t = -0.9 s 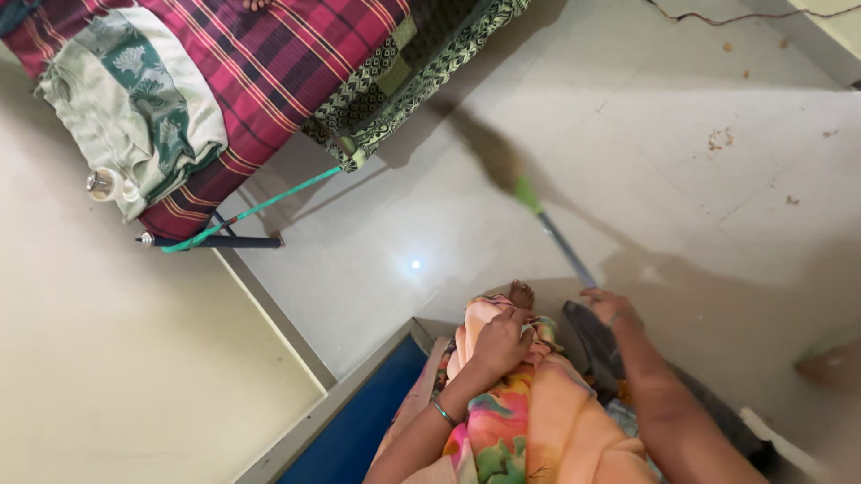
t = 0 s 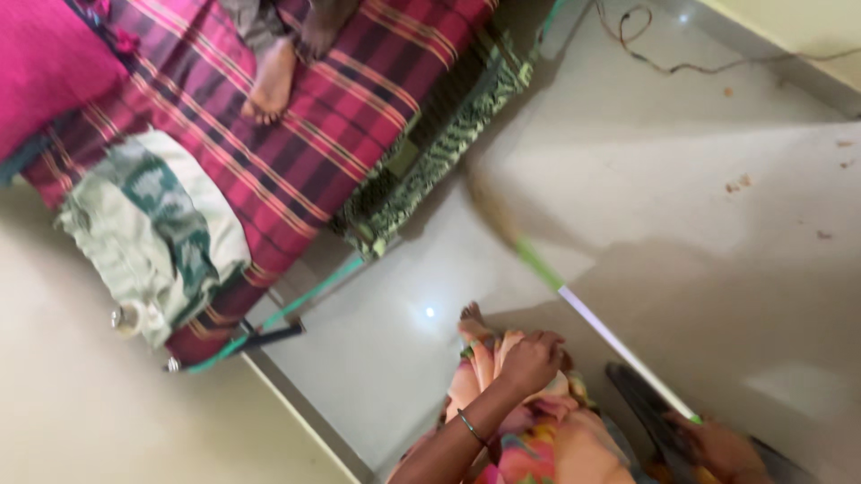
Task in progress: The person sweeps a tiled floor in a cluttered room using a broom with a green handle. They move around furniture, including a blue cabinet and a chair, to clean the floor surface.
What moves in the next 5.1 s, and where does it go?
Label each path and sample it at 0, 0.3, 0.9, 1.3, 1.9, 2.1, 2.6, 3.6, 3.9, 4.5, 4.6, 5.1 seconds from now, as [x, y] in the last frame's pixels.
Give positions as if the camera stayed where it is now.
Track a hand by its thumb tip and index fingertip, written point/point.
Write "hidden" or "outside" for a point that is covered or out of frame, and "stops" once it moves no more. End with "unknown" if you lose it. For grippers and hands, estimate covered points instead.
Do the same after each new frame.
broom with green and silver handle: [562, 290] [496, 261] [523, 167] [513, 167] [523, 164] [523, 164] [522, 166] [514, 205] [506, 273] [641, 285] [633, 282] [487, 277]
left hand: [555, 352]/[559, 340] [507, 288]/[509, 276] [503, 233]/[498, 227] [531, 255]/[531, 253] [549, 266]/[544, 259] [551, 270]/[544, 259] [546, 273]/[546, 257] [514, 305]/[514, 296] [519, 330]/[522, 321] [571, 370]/[574, 363] [569, 369]/[573, 362] [530, 332]/[534, 326]
right hand: [667, 429]/[652, 402] [588, 334]/[572, 324] [557, 254]/[553, 241] [517, 228]/[514, 218] [508, 216]/[498, 211] [510, 217]/[500, 208] [531, 215]/[541, 201] [529, 253]/[535, 240] [534, 325]/[533, 301] [632, 349]/[633, 320] [629, 354]/[626, 323] [540, 327]/[529, 320]

